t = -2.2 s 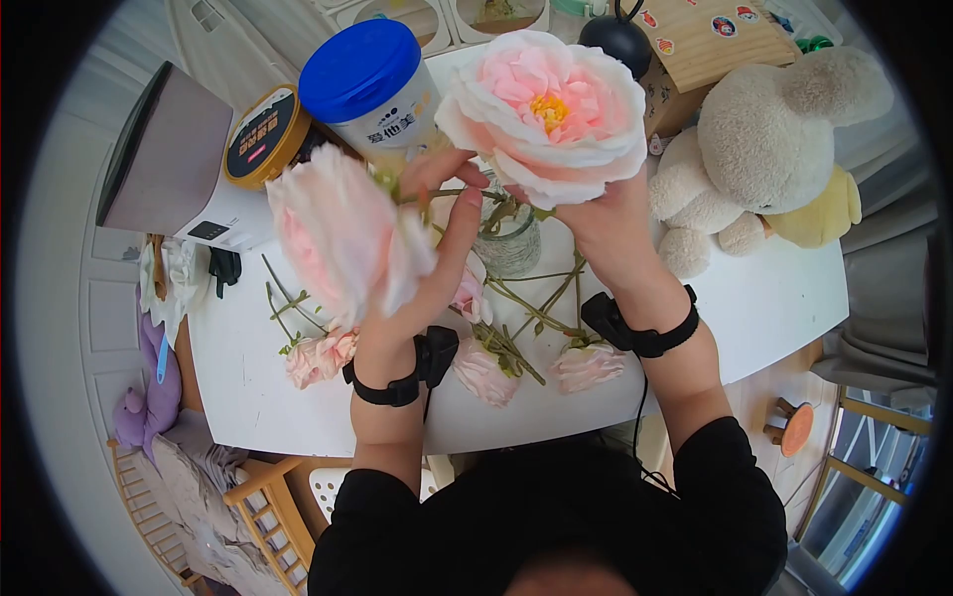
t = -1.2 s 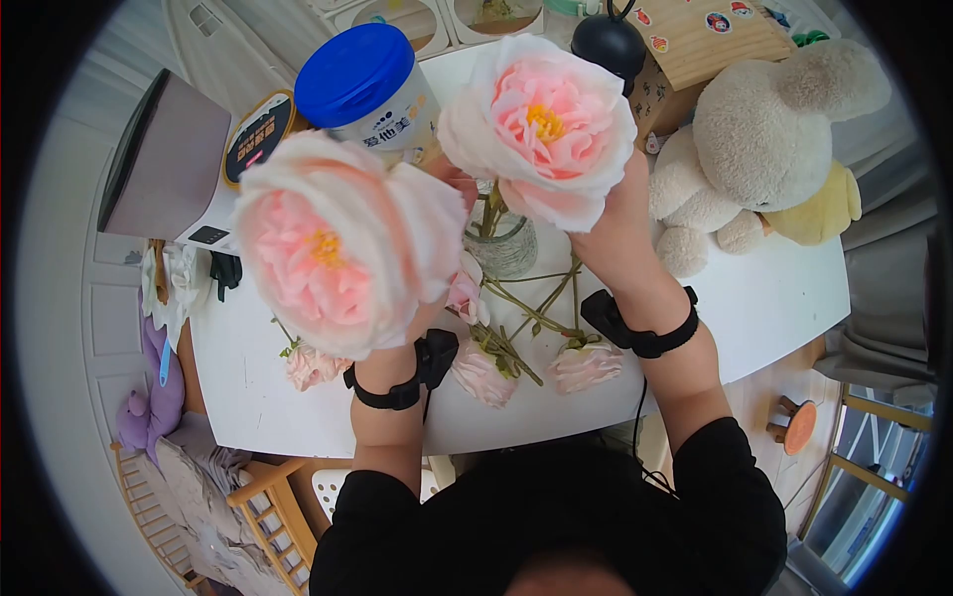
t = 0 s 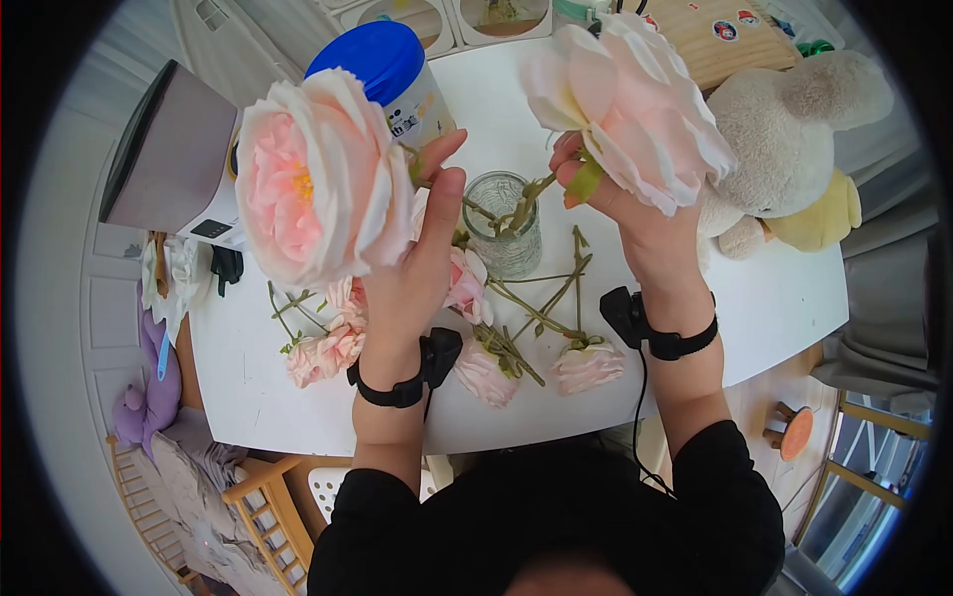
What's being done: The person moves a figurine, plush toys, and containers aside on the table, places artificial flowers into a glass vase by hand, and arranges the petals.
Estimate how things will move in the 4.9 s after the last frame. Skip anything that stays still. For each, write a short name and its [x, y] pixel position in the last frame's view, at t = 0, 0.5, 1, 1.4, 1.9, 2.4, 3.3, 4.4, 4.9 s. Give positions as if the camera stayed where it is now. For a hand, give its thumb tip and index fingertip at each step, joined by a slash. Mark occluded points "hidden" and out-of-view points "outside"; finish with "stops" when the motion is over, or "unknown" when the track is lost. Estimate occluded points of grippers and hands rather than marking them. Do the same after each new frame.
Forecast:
large pale pink rose: [320, 179] [272, 258] [415, 140] [373, 216] [388, 243] [398, 245] [393, 225] [374, 229] [343, 228]
large pink rose with a loose petal: [633, 112] [623, 117] [575, 107] [547, 114] [540, 118] [525, 116] [476, 87] [447, 87] [430, 81]
small deeper pink rose: [466, 285] [466, 285] [466, 285] [466, 285] [466, 285] [466, 285] [466, 285] [465, 307] [474, 291]
left hand: [453, 176]/[447, 141] [418, 181]/[403, 152] [484, 197]/[474, 175] [480, 193]/[485, 155] [486, 200]/[510, 203] [486, 206]/[508, 190] [461, 187]/[495, 164] [442, 194]/[468, 168] [437, 180]/[460, 154]
right hand: [575, 164]/[584, 113] [559, 166]/[569, 110] [538, 181]/[531, 137] [518, 186]/[517, 140] [519, 182]/[518, 142] [535, 183]/[512, 150] [545, 319]/[518, 296] [570, 276]/[539, 268] [635, 206]/[619, 160]

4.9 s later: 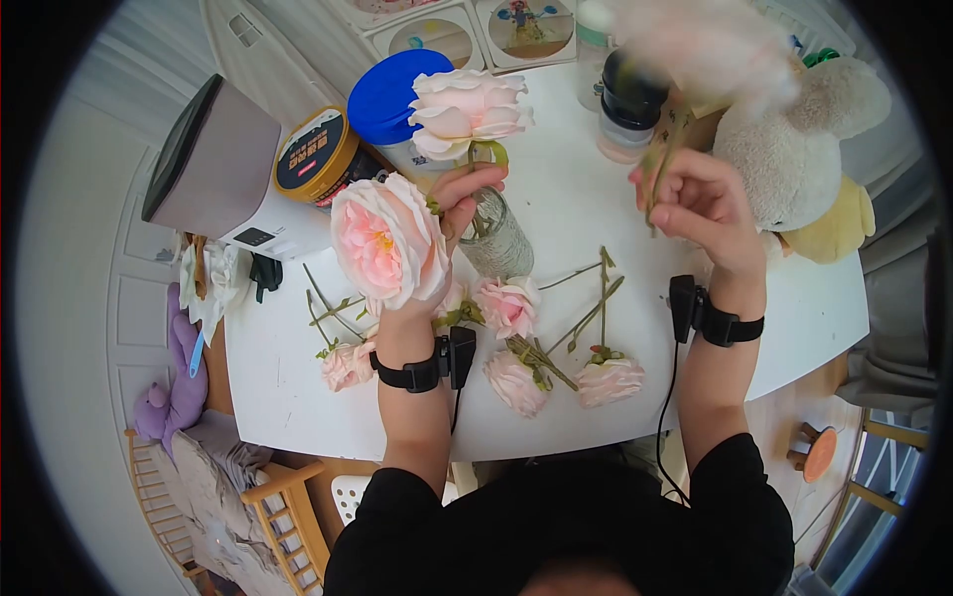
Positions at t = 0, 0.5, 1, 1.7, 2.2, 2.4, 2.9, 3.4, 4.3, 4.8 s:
large pale pink rose: [390, 241] [424, 257] [414, 241] [414, 239] [417, 239] [416, 238] [417, 226] [424, 232] [420, 249] [400, 235]
large pink rose with a loose petal: [469, 110] [494, 112] [494, 131] [495, 132] [494, 133] [491, 137] [490, 140] [498, 148] [489, 158] [464, 136]
pink rose with a thin forked stem: [697, 45] [765, 184] [699, 218] [620, 199] [591, 209] [598, 182] [604, 158] [606, 148] [586, 134] [559, 111]
left hand: [477, 201]/[497, 177] [515, 206]/[539, 179] [515, 214]/[535, 189] [513, 216]/[538, 198] [512, 219]/[529, 196] [507, 223]/[516, 199] [511, 215]/[517, 190] [517, 220]/[526, 205] [510, 229]/[503, 211] [482, 219]/[501, 194]
right hand: [653, 224]/[638, 183] [563, 226]/[557, 210] [544, 228]/[534, 210] [549, 229]/[546, 187] [560, 228]/[560, 173] [550, 200]/[555, 153] [545, 200]/[559, 123] [551, 198]/[556, 136] [585, 211]/[574, 181] [608, 308]/[585, 292]

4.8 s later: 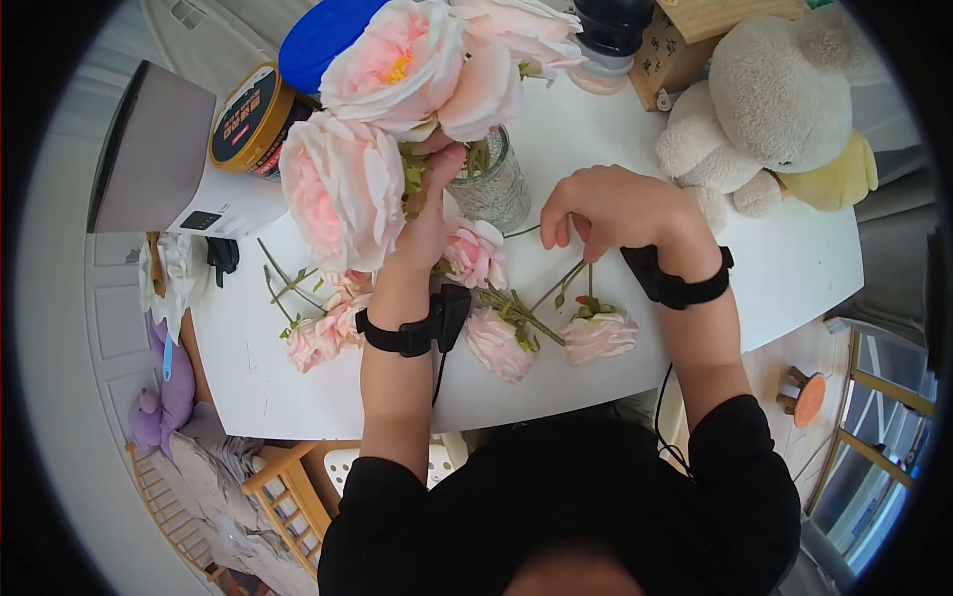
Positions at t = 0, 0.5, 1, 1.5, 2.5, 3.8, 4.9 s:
large pale pink rose: [343, 191] [335, 188] [342, 188] [348, 190] [346, 176] [367, 178] [366, 190]
large pink rose with a loose petal: [410, 67] [411, 74] [413, 76] [412, 77] [428, 83] [403, 67] [418, 81]
pink rose with a thin forked stem: [524, 30] [533, 39] [524, 32] [518, 40] [558, 56] hidden [523, 40]
small pale pink rose: [499, 343] [512, 337] [555, 346] [747, 58] [523, 126] hidden hidden
pink rose with a thick leafy stem: hidden hidden hidden hidden hidden [544, 75] [750, 132]
left hand: [438, 160]/[460, 129] [436, 157]/[459, 128] [458, 155]/[452, 134] [454, 153]/[445, 131] [450, 149]/[462, 123] [444, 149]/[416, 122] [452, 169]/[426, 129]
right hand: [594, 253]/[566, 237] [582, 262]/[561, 258] [654, 239]/[649, 233] [562, 140]/[552, 101] [580, 183]/[566, 147] [737, 190]/[687, 125] [505, 181]/[505, 148]

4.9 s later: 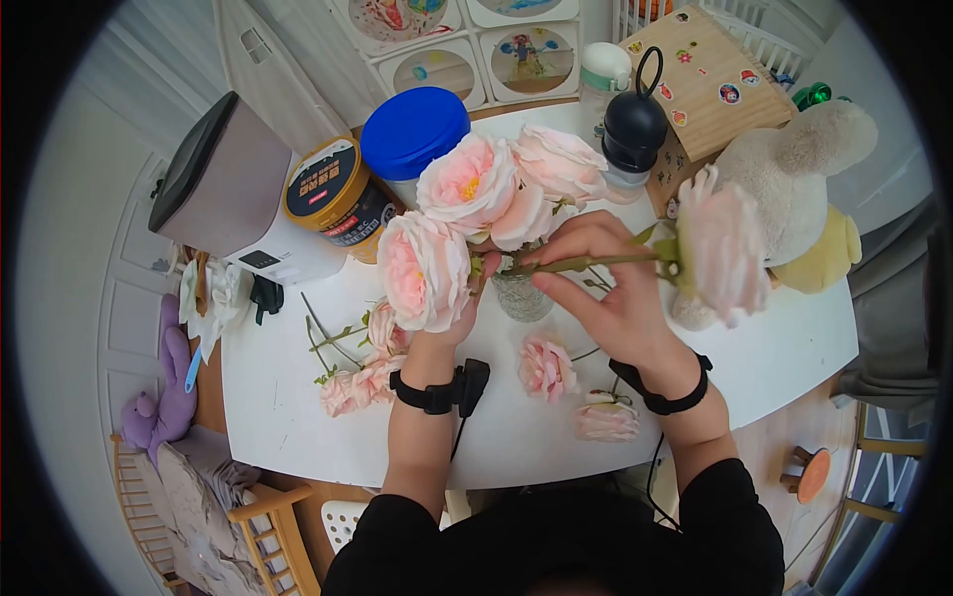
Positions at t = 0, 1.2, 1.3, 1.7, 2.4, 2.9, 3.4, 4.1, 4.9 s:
large pale pink rose: [424, 271] [419, 273] [420, 275] [427, 278] [437, 289] [442, 290] [435, 267] [422, 275] [416, 272]
pink rose with a thin forked stem: [561, 161] [552, 155] [552, 158] [548, 154] [544, 151] [538, 153] [533, 153] [526, 151] [519, 152]
pink rose with a thick leafy stem: [721, 246] [607, 254] [569, 266] [571, 242] [623, 199] [621, 194] [622, 191] [619, 175] [596, 147]
left hand: [495, 265]/[479, 228] [485, 267]/[481, 241] [488, 268]/[482, 242] [493, 267]/[486, 239] [505, 262]/[520, 249] [503, 264]/[521, 260] [495, 257]/[483, 222] [478, 255]/[481, 220] [481, 252]/[486, 212]
right hand: [542, 283]/[545, 259] [541, 290]/[545, 241] [535, 296]/[536, 240] [543, 265]/[552, 215] [558, 222]/[578, 181] [562, 218]/[576, 180] [557, 218]/[577, 174] [558, 219]/[561, 171] [544, 218]/[554, 212]

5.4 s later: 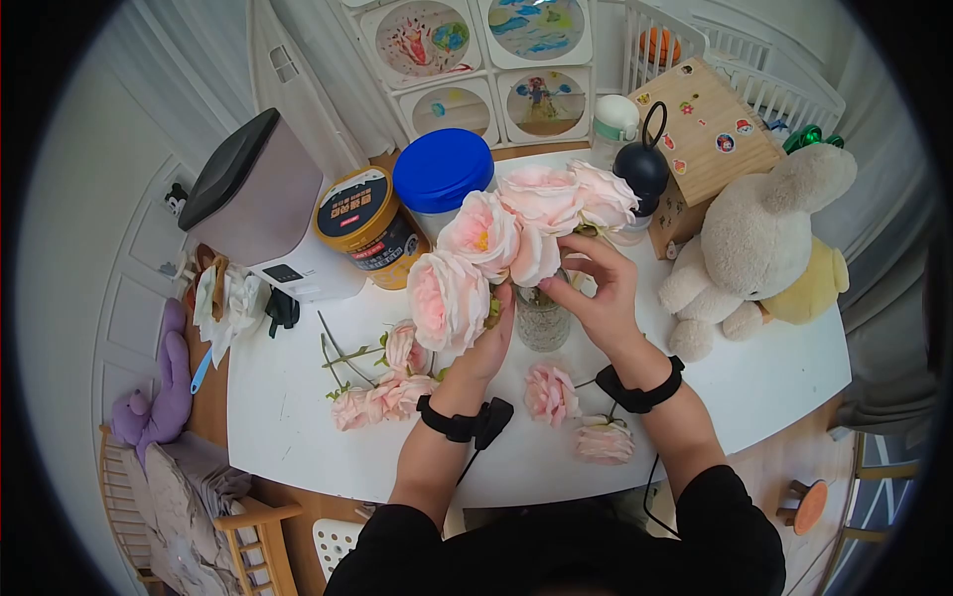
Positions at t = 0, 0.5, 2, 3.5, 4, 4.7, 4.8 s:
large pale pink rose: [448, 301] [461, 313] [459, 333] [454, 310] [447, 301] [432, 317] [430, 316]
large pink rose with a loose petal: [490, 238] [491, 237] [471, 244] [447, 221] [444, 216] [422, 226] [420, 224]
pink rose with a thin forked stem: [538, 200] [534, 196] [527, 191] [531, 218] [521, 245] [528, 255] [528, 259]
pink rose with a thick leafy stem: [602, 197] [608, 205] [604, 203] [616, 229] [613, 231] [757, 219] [703, 176]
left hand: [509, 288]/[506, 259] [510, 293]/[515, 278] [531, 293]/[519, 252] [513, 288]/[501, 255] [508, 293]/[498, 261] [526, 283]/[458, 221] [528, 283]/[457, 220]
right hand: [544, 277]/[550, 241] [546, 269]/[545, 252] [529, 293]/[527, 244] [536, 289]/[535, 274] [551, 296]/[550, 287] [684, 250]/[681, 238] [655, 252]/[649, 233]

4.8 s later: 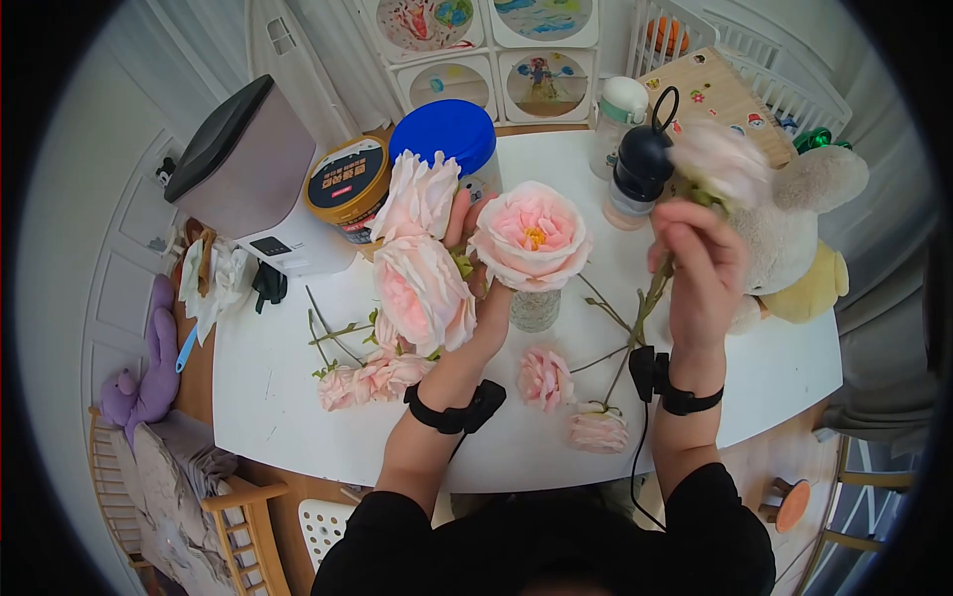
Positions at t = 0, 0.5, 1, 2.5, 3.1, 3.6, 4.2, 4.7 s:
large pale pink rose: [424, 294] [422, 315] [439, 327] [374, 332] [423, 284] [396, 287] [378, 305] [405, 226]
large pink rose with a loose petal: [417, 195] [406, 198] [395, 200] [332, 208] [752, 125] [743, 168] [692, 175] [612, 170]
pink rose with a thin forked stem: [530, 237] [590, 238] [583, 221] [563, 234] [563, 234] hidden hidden hidden
pink rose with a thick leafy stem: [721, 164] [644, 175] [634, 172] [671, 194] [654, 170] [617, 186] [584, 199] [549, 214]
left hand: [530, 262]/[457, 192] [509, 258]/[466, 193] [496, 250]/[451, 182] [461, 248]/[421, 184] [484, 224]/[492, 161] [497, 240]/[521, 205] [520, 245]/[518, 206] [523, 232]/[527, 210]
right hand: [666, 237]/[661, 217] [559, 274]/[567, 237] [566, 269]/[566, 233] [627, 281]/[635, 275] [599, 250]/[612, 257] [567, 280]/[580, 267] [558, 287]/[577, 277] [565, 285]/[583, 280]

